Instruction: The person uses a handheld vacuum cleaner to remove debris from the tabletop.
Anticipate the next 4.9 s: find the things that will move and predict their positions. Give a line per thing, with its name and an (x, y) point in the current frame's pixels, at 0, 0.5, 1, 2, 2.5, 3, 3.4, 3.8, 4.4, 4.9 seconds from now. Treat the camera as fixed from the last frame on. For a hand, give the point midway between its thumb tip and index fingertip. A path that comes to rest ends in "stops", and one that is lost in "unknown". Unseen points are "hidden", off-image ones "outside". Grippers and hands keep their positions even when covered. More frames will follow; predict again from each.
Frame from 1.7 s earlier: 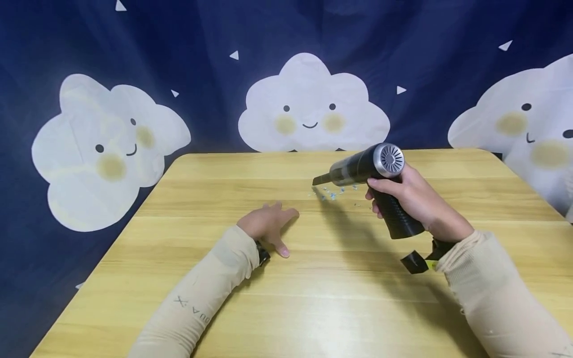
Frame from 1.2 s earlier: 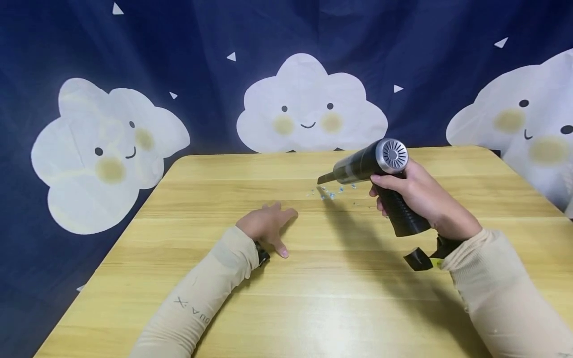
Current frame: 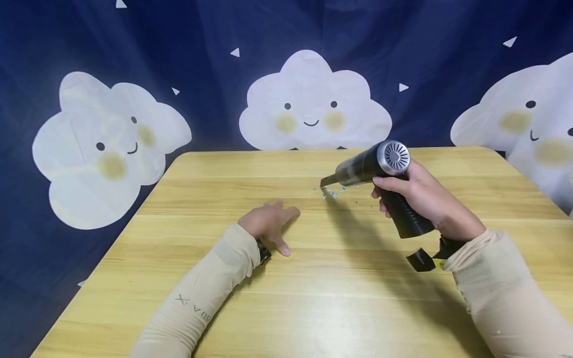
black handheld vacuum cleaner: (377, 168) (381, 167) (381, 168) (388, 165) (405, 159) (412, 159) (410, 160) (418, 155) (435, 149) (434, 149)
right hand: (371, 170) (374, 169) (374, 170) (381, 165) (397, 160) (402, 160) (399, 161) (410, 158) (445, 141) (442, 139)

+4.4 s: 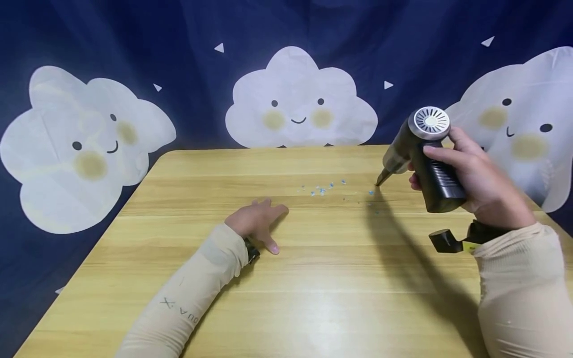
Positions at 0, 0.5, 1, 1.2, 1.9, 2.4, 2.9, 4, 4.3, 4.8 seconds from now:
black handheld vacuum cleaner: (419, 146) (417, 146) (414, 147) (410, 150) (418, 174) (429, 168) (406, 172) (387, 164) stops
right hand: (428, 138) (425, 137) (420, 138) (415, 141) (414, 179) (425, 174) (404, 176) (383, 168) stops

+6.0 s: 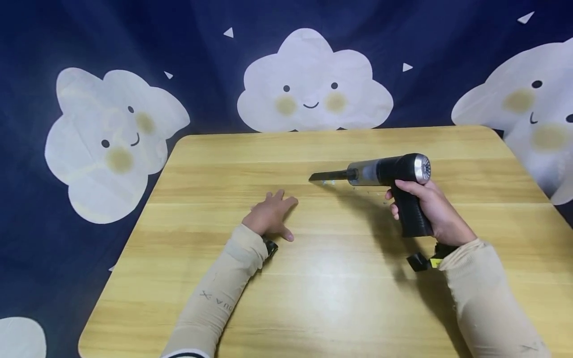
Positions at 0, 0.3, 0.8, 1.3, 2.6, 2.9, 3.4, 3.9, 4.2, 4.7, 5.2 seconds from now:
black handheld vacuum cleaner: (395, 173) (396, 173) (405, 170) (413, 172) (409, 174) (417, 174) (414, 187) (413, 187) (417, 179) (414, 172) (412, 172)
left hand: (294, 221) (294, 221) (304, 206) (294, 210) (271, 191) (274, 191) (273, 189) stops
right hand: (392, 179) (394, 177) (402, 175) (409, 177) (406, 180) (414, 180) (412, 193) (412, 194) (414, 186) (410, 178) (407, 178)

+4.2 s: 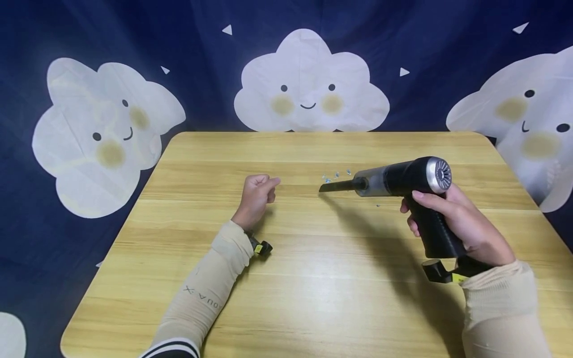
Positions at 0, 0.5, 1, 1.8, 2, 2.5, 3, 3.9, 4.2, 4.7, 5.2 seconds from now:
left hand: (268, 186) (269, 186) (269, 185) (267, 176) (274, 174) (281, 186) stops

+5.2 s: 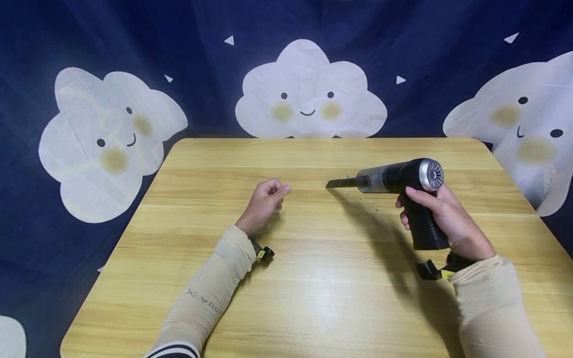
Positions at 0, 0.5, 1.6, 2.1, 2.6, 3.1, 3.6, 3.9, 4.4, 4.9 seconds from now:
black handheld vacuum cleaner: (406, 181) (409, 180) (414, 178) (424, 175) (429, 175) (428, 175) (428, 174) (425, 174) (418, 176) (416, 176)
right hand: (404, 186) (406, 186) (411, 184) (421, 181) (426, 181) (425, 180) (425, 179) (422, 179) (415, 181) (413, 181)

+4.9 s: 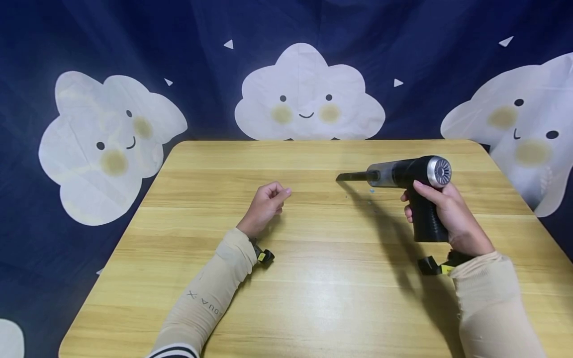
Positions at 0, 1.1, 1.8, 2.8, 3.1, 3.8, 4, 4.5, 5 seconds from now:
black handheld vacuum cleaner: (414, 177) (458, 173) (461, 177) (450, 176) (443, 177) (439, 178) (435, 180) (433, 181) (440, 181)
right hand: (410, 181) (460, 177) (465, 179) (455, 179) (447, 180) (443, 180) (438, 182) (437, 183) (445, 183)

